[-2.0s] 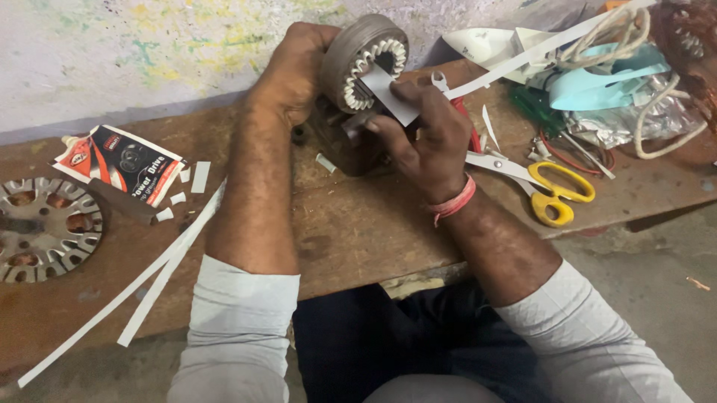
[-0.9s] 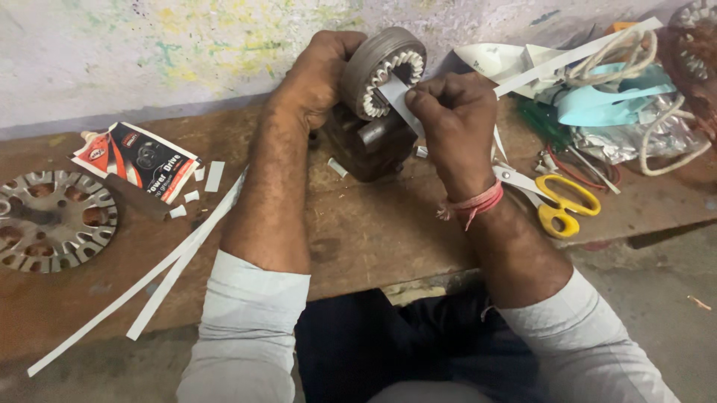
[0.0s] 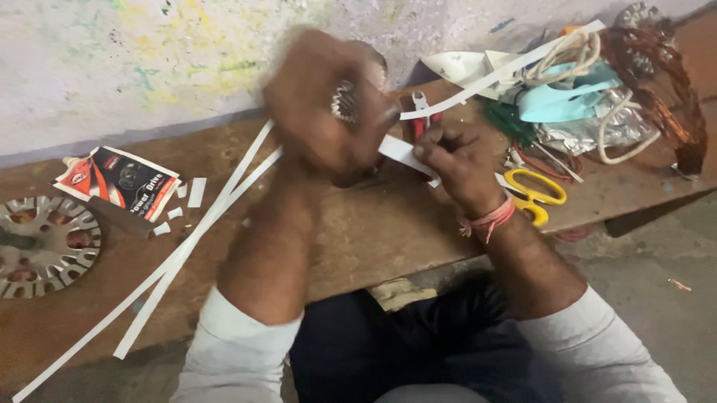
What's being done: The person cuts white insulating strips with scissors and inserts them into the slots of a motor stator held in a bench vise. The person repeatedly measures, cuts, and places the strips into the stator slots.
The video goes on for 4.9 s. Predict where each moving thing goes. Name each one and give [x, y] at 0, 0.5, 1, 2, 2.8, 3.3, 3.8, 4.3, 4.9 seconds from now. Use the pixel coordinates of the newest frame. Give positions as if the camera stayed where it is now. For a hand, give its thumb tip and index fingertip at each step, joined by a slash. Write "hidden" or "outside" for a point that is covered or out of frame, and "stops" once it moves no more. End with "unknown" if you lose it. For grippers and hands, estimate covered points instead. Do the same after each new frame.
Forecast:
short white insulating strip: [406, 154] [434, 145] [433, 144] [465, 137] [464, 119] [466, 128] [466, 122] [462, 122] [445, 128]
yellow-handled scissors: [510, 188] [510, 188] [510, 188] [496, 183] [497, 246] [485, 235] [484, 230] [488, 232] [497, 191]
left hand: [362, 66]/[361, 65] [442, 151]/[454, 118] [438, 151]/[451, 125] [441, 131]/[451, 100] [440, 121]/[434, 91] [438, 127]/[435, 94] [437, 124]/[432, 93] [436, 123]/[429, 95] [441, 124]/[443, 97]
right hand: [424, 142]/[421, 147] [447, 147]/[451, 153] [447, 150]/[452, 157] [528, 214]/[518, 186] [530, 310]/[497, 248] [499, 284]/[488, 227] [495, 280]/[487, 223] [501, 277]/[489, 223] [504, 225]/[506, 198]

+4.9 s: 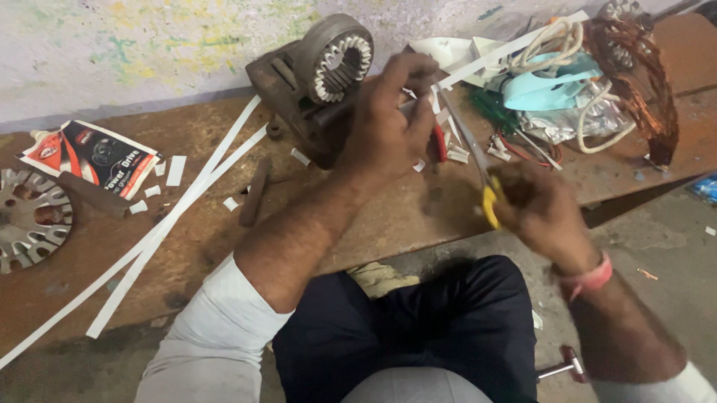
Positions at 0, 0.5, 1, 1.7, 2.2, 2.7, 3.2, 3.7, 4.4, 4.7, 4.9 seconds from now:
short white insulating strip: [434, 101] [441, 139] [410, 197] [406, 205] [408, 203] [406, 202] [406, 202] [406, 203] [406, 197] stops
yellow-handled scissors: [483, 170] [478, 132] [484, 144] [484, 144] [484, 144] [484, 144] [484, 144] [484, 144] [466, 126] [465, 102] [511, 80]
left hand: [430, 97]/[433, 68] [438, 128]/[452, 119] [405, 190]/[426, 165] [398, 190]/[402, 137] [396, 187]/[397, 152] [397, 186]/[397, 170] [397, 187]/[396, 170] [394, 191]/[402, 175] [400, 205]/[395, 186] [399, 209]/[388, 185] [401, 207]/[386, 167]
right hand: [489, 203]/[491, 176] [491, 161]/[492, 154] [428, 199]/[428, 184] [412, 198]/[405, 186] [410, 191]/[407, 182] [411, 193]/[409, 187] [409, 195]/[405, 187] [416, 200]/[406, 191] [458, 116]/[460, 106] [467, 115]/[470, 91] [487, 99]/[506, 61]

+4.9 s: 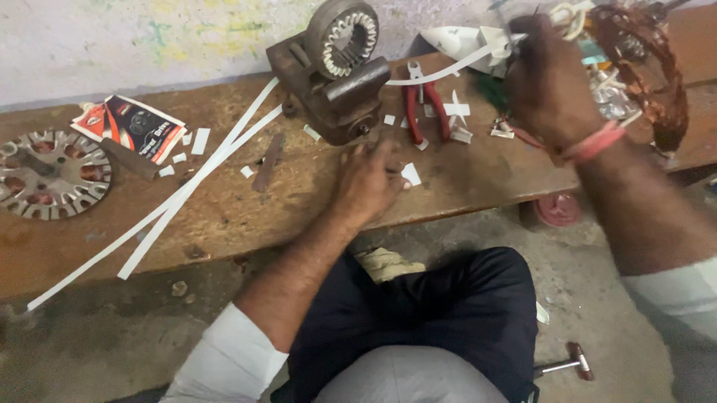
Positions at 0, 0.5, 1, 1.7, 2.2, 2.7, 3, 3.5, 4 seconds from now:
short white insulating strip: [411, 174] [420, 172] [422, 172] [423, 173] [419, 163] [412, 160] [414, 160] [414, 161] [386, 198]
yellow-handled scissors: [510, 50] [519, 118] [531, 165] [534, 165] [546, 180] [531, 178] [520, 167] stops
left hand: [407, 183]/[394, 144] [419, 182]/[407, 125] [409, 187]/[406, 131] [413, 187]/[409, 138] [423, 190]/[383, 127] [396, 172]/[410, 111] [393, 172]/[408, 131] [393, 168]/[404, 138] [386, 237]/[382, 208]
right hand: [489, 73]/[509, 37] [507, 84]/[496, 92] [436, 166]/[444, 159] [438, 166]/[444, 164] [437, 169]/[428, 147] [436, 180]/[421, 161] [434, 184]/[420, 163] [439, 193]/[418, 168] [430, 176]/[416, 170]

